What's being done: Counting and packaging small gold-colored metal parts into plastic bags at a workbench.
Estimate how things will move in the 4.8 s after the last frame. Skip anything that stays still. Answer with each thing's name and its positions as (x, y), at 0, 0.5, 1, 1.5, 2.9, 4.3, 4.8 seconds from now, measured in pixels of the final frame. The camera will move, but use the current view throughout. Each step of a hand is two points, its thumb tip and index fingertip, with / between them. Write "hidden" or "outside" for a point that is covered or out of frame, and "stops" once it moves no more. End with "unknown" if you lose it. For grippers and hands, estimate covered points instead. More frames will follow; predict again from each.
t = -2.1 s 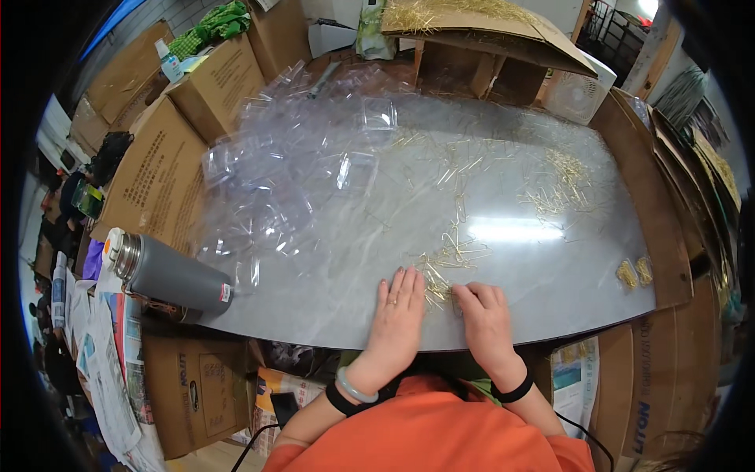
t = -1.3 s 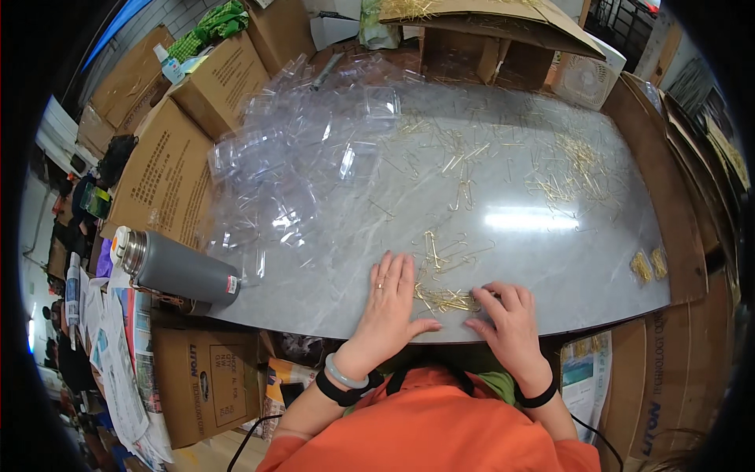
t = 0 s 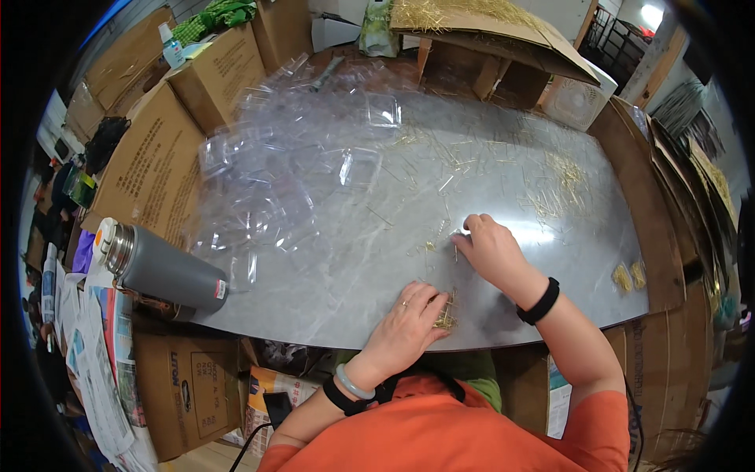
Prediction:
left hand: (442, 333)/(445, 294) (446, 331)/(426, 274) (444, 330)/(431, 275) (444, 333)/(437, 279) (441, 327)/(433, 273) (444, 326)/(435, 277) (438, 326)/(440, 281)
right hand: (459, 240)/(470, 231) (461, 264)/(453, 253) (451, 278)/(448, 265) (448, 273)/(428, 270) (451, 297)/(455, 291) (453, 305)/(453, 282) (454, 330)/(452, 297)

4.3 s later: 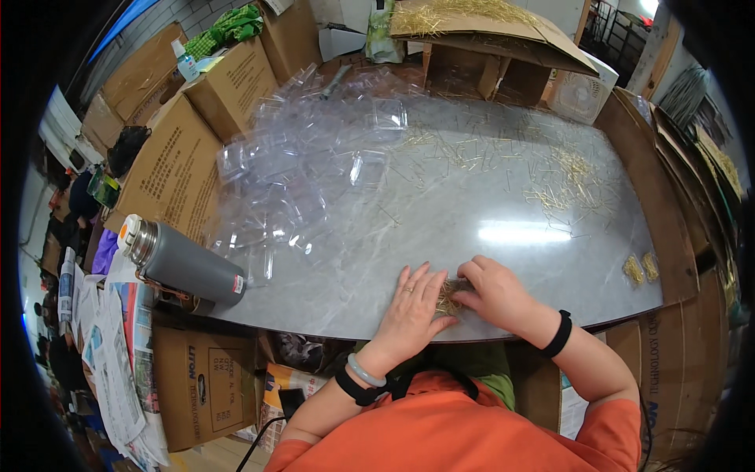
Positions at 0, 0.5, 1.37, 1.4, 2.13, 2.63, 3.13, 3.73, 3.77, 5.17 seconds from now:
bunch of gold metal pins: (447, 300) (450, 304) (461, 310) (462, 310) (457, 305) (457, 306) (457, 309) (441, 306) (443, 304) (474, 288)
left hand: (453, 319)/(443, 270) (447, 319)/(448, 274) (455, 321)/(462, 289) (455, 321)/(462, 289) (458, 323)/(456, 279) (458, 323)/(460, 279) (453, 322)/(455, 273) (427, 334)/(428, 277) (425, 334)/(427, 282) (455, 314)/(461, 274)
right hand: (461, 298)/(461, 275) (462, 322)/(459, 288) (479, 304)/(483, 297) (476, 304)/(480, 297) (470, 310)/(473, 301) (474, 300)/(473, 293) (476, 313)/(468, 284) (462, 314)/(456, 296) (465, 313)/(458, 296) (474, 321)/(486, 278)

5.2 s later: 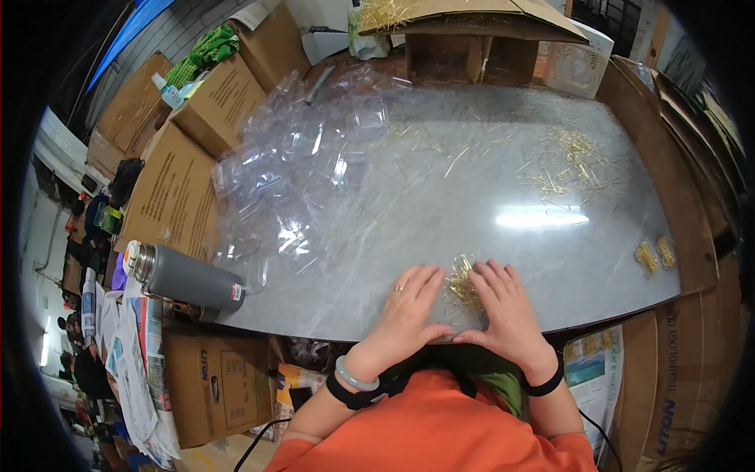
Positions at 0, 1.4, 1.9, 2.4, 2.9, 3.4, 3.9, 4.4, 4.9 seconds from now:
bunch of gold metal pins: (461, 286) (456, 298) (456, 298) (466, 295) (483, 305) (471, 308) (461, 305) (462, 308) (462, 311)
left hand: (443, 314)/(445, 272) (445, 316)/(448, 292) (436, 311)/(434, 302) (452, 313)/(448, 278) (470, 330)/(471, 283) (464, 323)/(468, 289) (456, 320)/(457, 282) (446, 320)/(455, 280) (446, 319)/(454, 282)
right hand: (464, 320)/(473, 275) (465, 315)/(465, 281) (465, 321)/(463, 287) (471, 321)/(473, 280) (490, 322)/(499, 285) (497, 305)/(492, 268) (468, 326)/(470, 289) (467, 326)/(467, 281) (479, 324)/(486, 285)

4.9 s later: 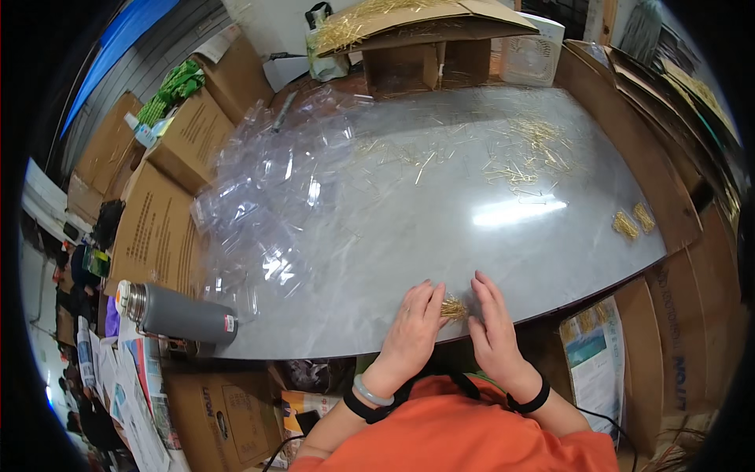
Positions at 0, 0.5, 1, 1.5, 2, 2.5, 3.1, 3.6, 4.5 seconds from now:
bunch of gold metal pins: (452, 309) (422, 311) (429, 304) (427, 316) (429, 304) (437, 300) (430, 305) (409, 375) (420, 310)
small clear plastic tray: hidden hidden hidden hidden hidden (275, 279) (416, 367) (418, 371) (422, 312)
left hand: (438, 321)/(439, 283) (424, 336)/(413, 282) (429, 329)/(410, 314) (427, 331)/(422, 300) (424, 318)/(418, 299) (294, 287)/(293, 298) (401, 369)/(398, 371) (404, 381)/(401, 379) (421, 328)/(406, 293)
right hand: (471, 319)/(470, 280) (442, 327)/(433, 296) (446, 318)/(440, 294) (452, 319)/(438, 306) (455, 306)/(445, 292) (458, 305)/(447, 291) (449, 312)/(438, 297) (429, 375)/(416, 365) (440, 316)/(430, 298)

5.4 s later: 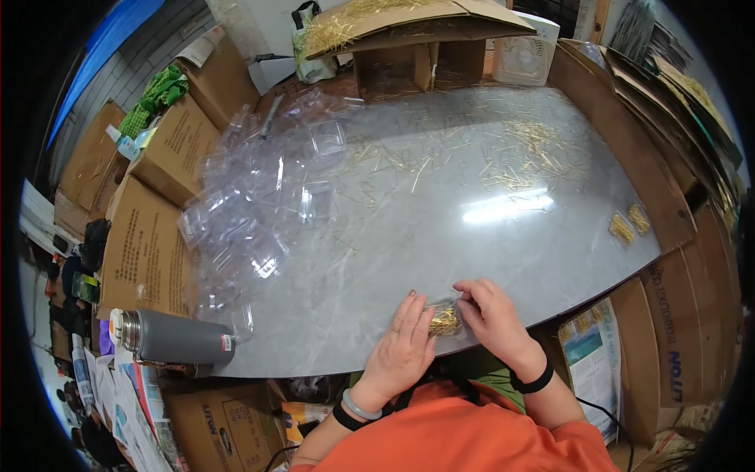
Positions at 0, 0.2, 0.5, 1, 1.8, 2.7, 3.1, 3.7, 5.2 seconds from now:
bunch of gold metal pins: (442, 320) (443, 320) (442, 318) (444, 324) (413, 325) (393, 316) (404, 309) (398, 306) (363, 288)
small clear plastic tray: (444, 320) (443, 320) (443, 320) (445, 326) (413, 327) (391, 323) (401, 313) (398, 307) (363, 288)
bunch of gold metal pins: (401, 159) (401, 159) (401, 159) (401, 159) (401, 159) (401, 159) (401, 159) (391, 212) (456, 276)
left hand: (431, 339)/(430, 306) (432, 340)/(429, 306) (431, 338)/(428, 304) (433, 339)/(430, 306) (437, 351)/(412, 304) (431, 360)/(420, 319) (428, 352)/(433, 323) (429, 354)/(432, 327) (402, 367)/(404, 350)
right hand: (462, 304)/(459, 287) (466, 302)/(464, 286) (462, 308)/(463, 296) (458, 302)/(450, 278) (451, 323)/(444, 304) (435, 317)/(435, 280) (394, 165)/(401, 141) (392, 230)/(387, 195) (464, 309)/(453, 291)

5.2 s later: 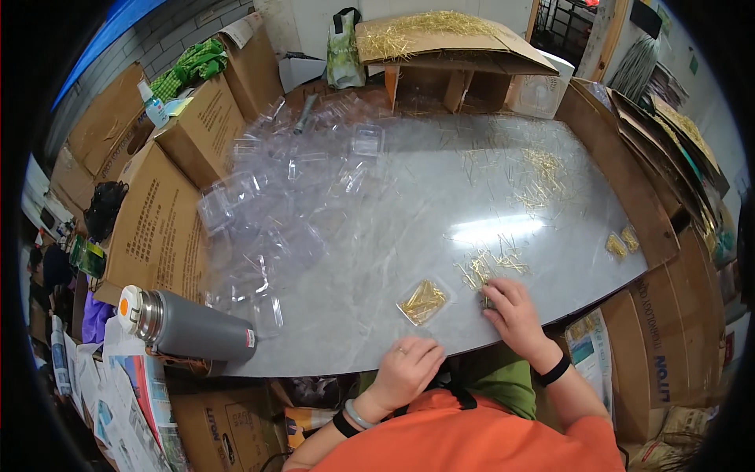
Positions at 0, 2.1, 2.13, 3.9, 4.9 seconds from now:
bunch of gold metal pins: (483, 281) (458, 319) (457, 319) (458, 320) (484, 315)
left hand: (436, 363)/(440, 346) (455, 331)/(454, 293) (455, 331)/(454, 293) (454, 331)/(450, 303) (480, 335)/(479, 301)
right hand: (492, 309)/(485, 293) (471, 328)/(468, 299) (467, 330)/(462, 301) (469, 334)/(469, 301) (502, 322)/(504, 295)

